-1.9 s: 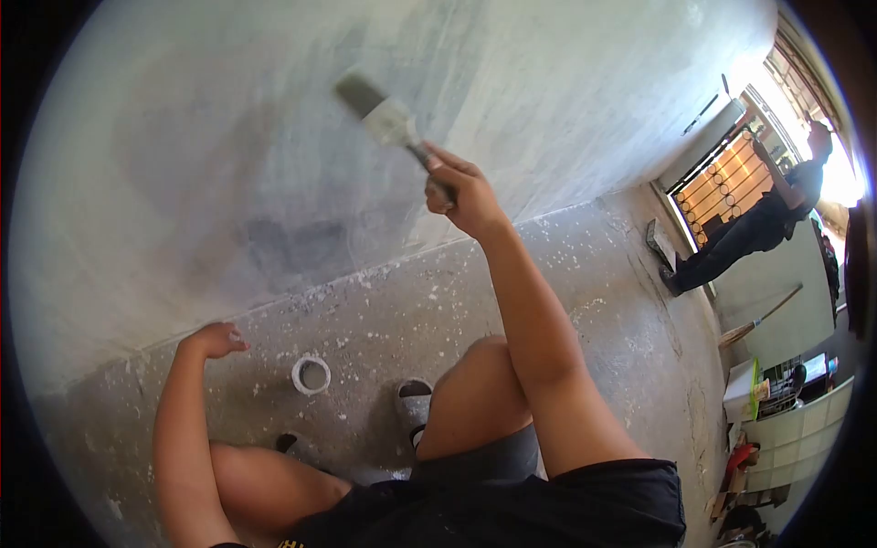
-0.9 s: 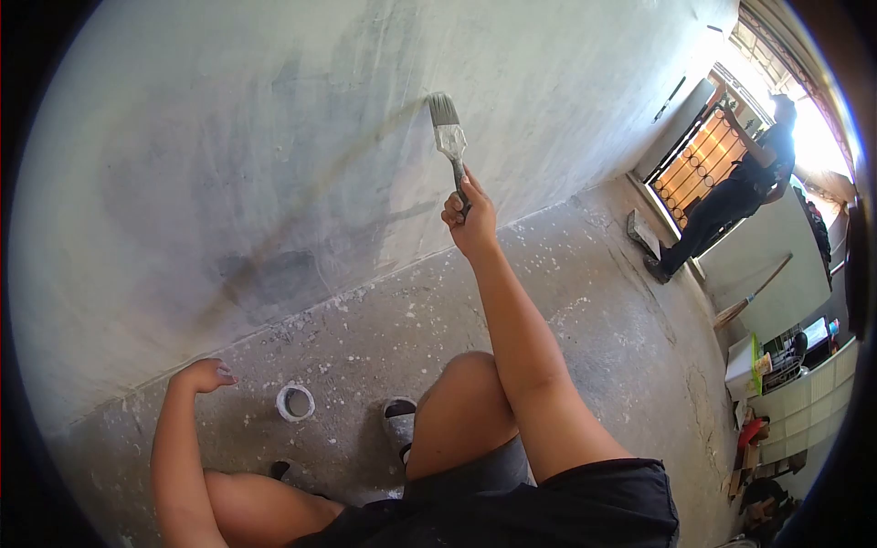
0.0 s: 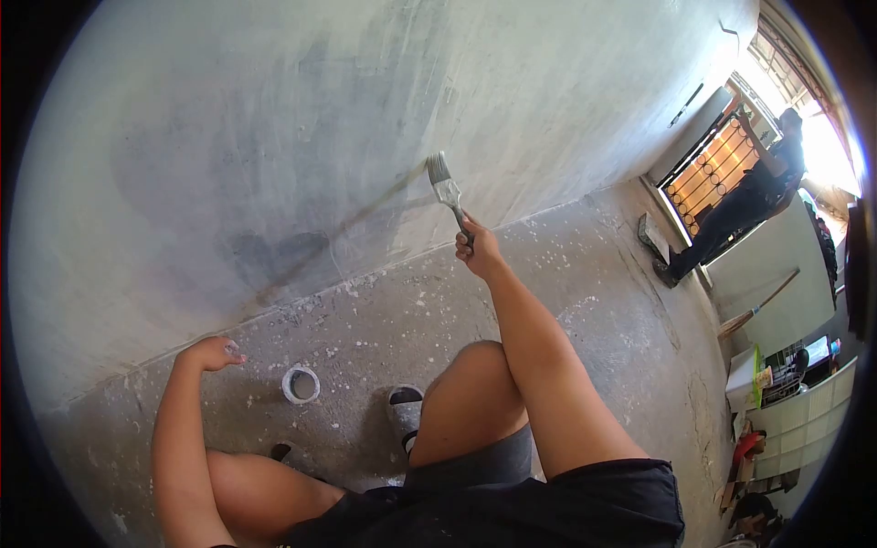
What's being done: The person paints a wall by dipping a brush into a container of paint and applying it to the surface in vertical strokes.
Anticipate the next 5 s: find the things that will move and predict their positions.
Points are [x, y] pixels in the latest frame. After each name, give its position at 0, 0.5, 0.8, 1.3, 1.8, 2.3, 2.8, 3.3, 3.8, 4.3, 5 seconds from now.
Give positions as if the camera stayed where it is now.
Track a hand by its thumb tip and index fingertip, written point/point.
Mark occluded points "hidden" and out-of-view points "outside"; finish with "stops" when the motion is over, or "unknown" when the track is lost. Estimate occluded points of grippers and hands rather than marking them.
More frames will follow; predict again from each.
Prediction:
paintbrush with dark handle: [448, 195] [446, 215] [444, 219] [440, 226] [492, 119] [428, 213] [428, 226] [427, 215] [465, 146] [420, 228] [429, 188]
right hand: [466, 218]/[459, 208] [465, 233]/[458, 224] [464, 236]/[456, 230] [458, 239]/[451, 238] [507, 155]/[496, 143] [442, 229]/[438, 224] [441, 240]/[438, 244] [438, 227]/[439, 233] [472, 183]/[466, 169] [433, 244]/[427, 244] [447, 211]/[440, 202]

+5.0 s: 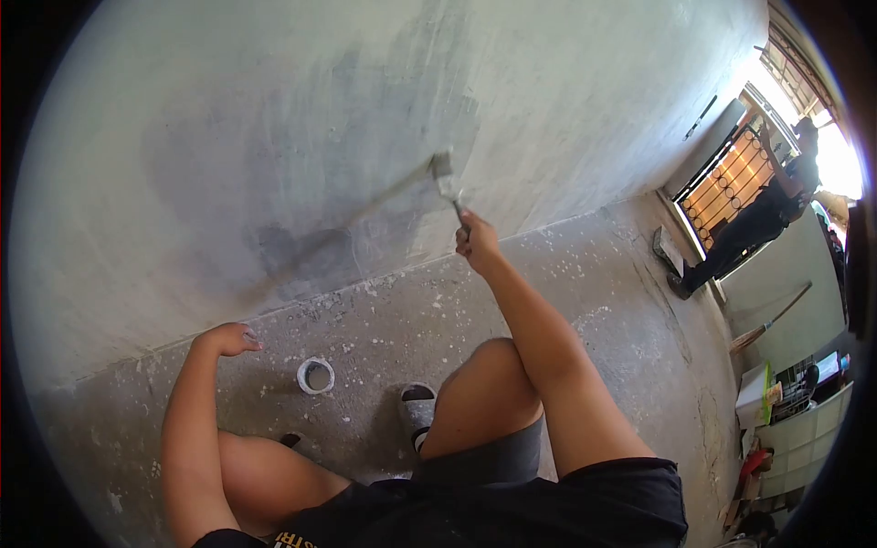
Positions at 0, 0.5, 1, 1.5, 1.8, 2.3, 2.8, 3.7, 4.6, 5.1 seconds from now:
paintbrush with dark handle: [449, 190] [467, 172] [473, 134] [512, 46] [491, 67] [484, 151] [464, 222] [319, 298] [312, 373] [313, 349]
right hand: [466, 212]/[460, 205] [479, 193]/[481, 202] [489, 163]/[489, 175] [538, 70]/[538, 80] [510, 96]/[502, 102] [505, 170]/[502, 175] [473, 236]/[474, 243] [356, 293]/[343, 292] [329, 367]/[330, 366] [341, 334]/[327, 341]

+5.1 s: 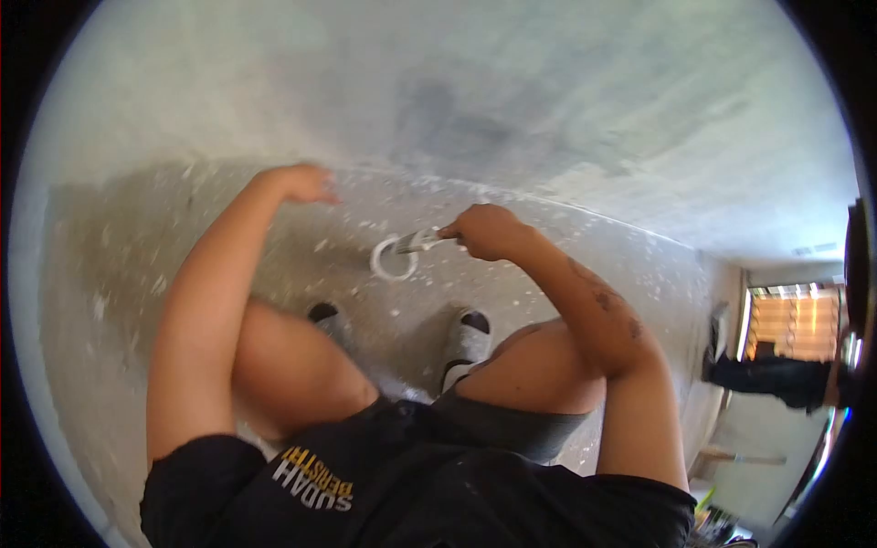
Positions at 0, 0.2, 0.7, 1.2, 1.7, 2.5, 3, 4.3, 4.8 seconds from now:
paintbrush with dark handle: [426, 240] [475, 210] [593, 208] [638, 206] [629, 198] [630, 196] [639, 201] [572, 261] [571, 262]
left hand: [339, 205]/[329, 187] [336, 203]/[327, 187] [352, 208]/[338, 190] [356, 208]/[341, 193] [354, 211]/[339, 196] [354, 211]/[341, 196] [358, 212]/[344, 196] [345, 204]/[342, 199] [343, 199]/[341, 194]
right hand: [468, 240]/[445, 239] [505, 220]/[493, 209] [604, 230]/[597, 236] [634, 224]/[628, 230] [629, 218]/[622, 225] [628, 215]/[622, 221] [635, 220]/[629, 226] [578, 276]/[582, 272] [580, 278]/[582, 270]

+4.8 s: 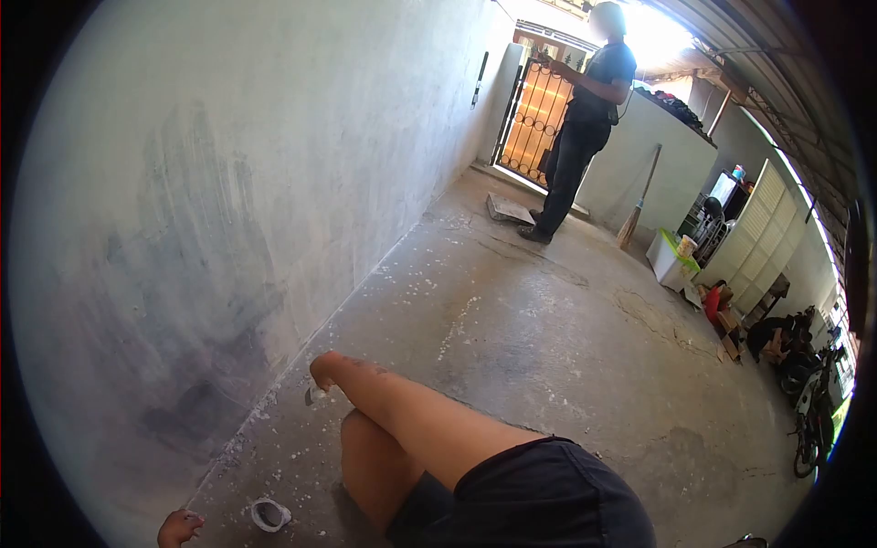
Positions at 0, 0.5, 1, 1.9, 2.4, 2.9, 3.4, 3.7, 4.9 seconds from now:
paintbrush with dark handle: [318, 393] [315, 391] [288, 320] [357, 401] [346, 403] [335, 405] [323, 407] [323, 406] hidden
left hand: [197, 521]/[197, 518] [198, 521]/[197, 517] [195, 519]/[191, 519] [202, 525]/[192, 519] [198, 523]/[193, 520] [201, 519]/[191, 515] [200, 519]/[195, 519] [200, 518]/[195, 519] [168, 496]/[167, 507]
right hand: [333, 393]/[331, 384] [327, 391]/[331, 383] [300, 329]/[302, 321] [362, 398]/[365, 390] [327, 409]/[331, 396] [330, 404]/[337, 392] [331, 405]/[344, 390] [332, 406]/[346, 390] unknown

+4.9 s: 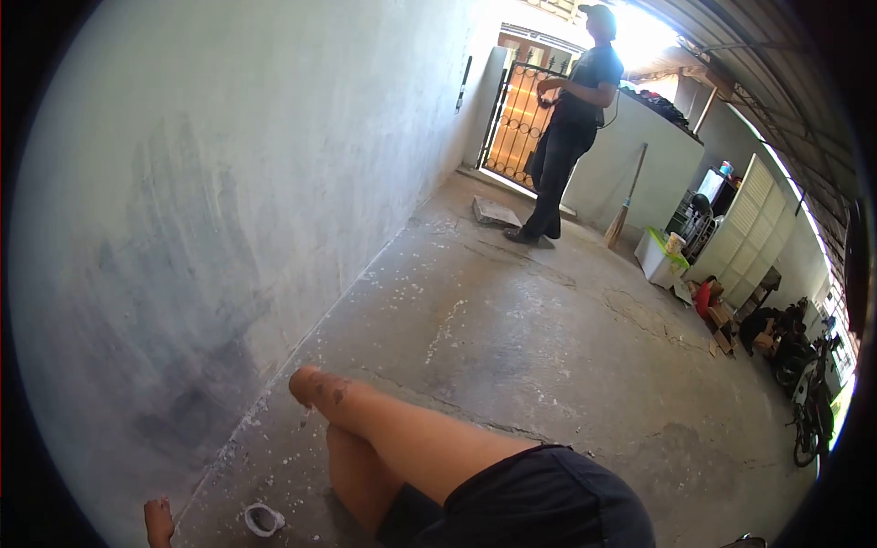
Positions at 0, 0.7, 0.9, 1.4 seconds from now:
left hand: [162, 501]/[162, 513] [177, 514]/[169, 503] [176, 511]/[168, 509] [170, 504]/[170, 523]

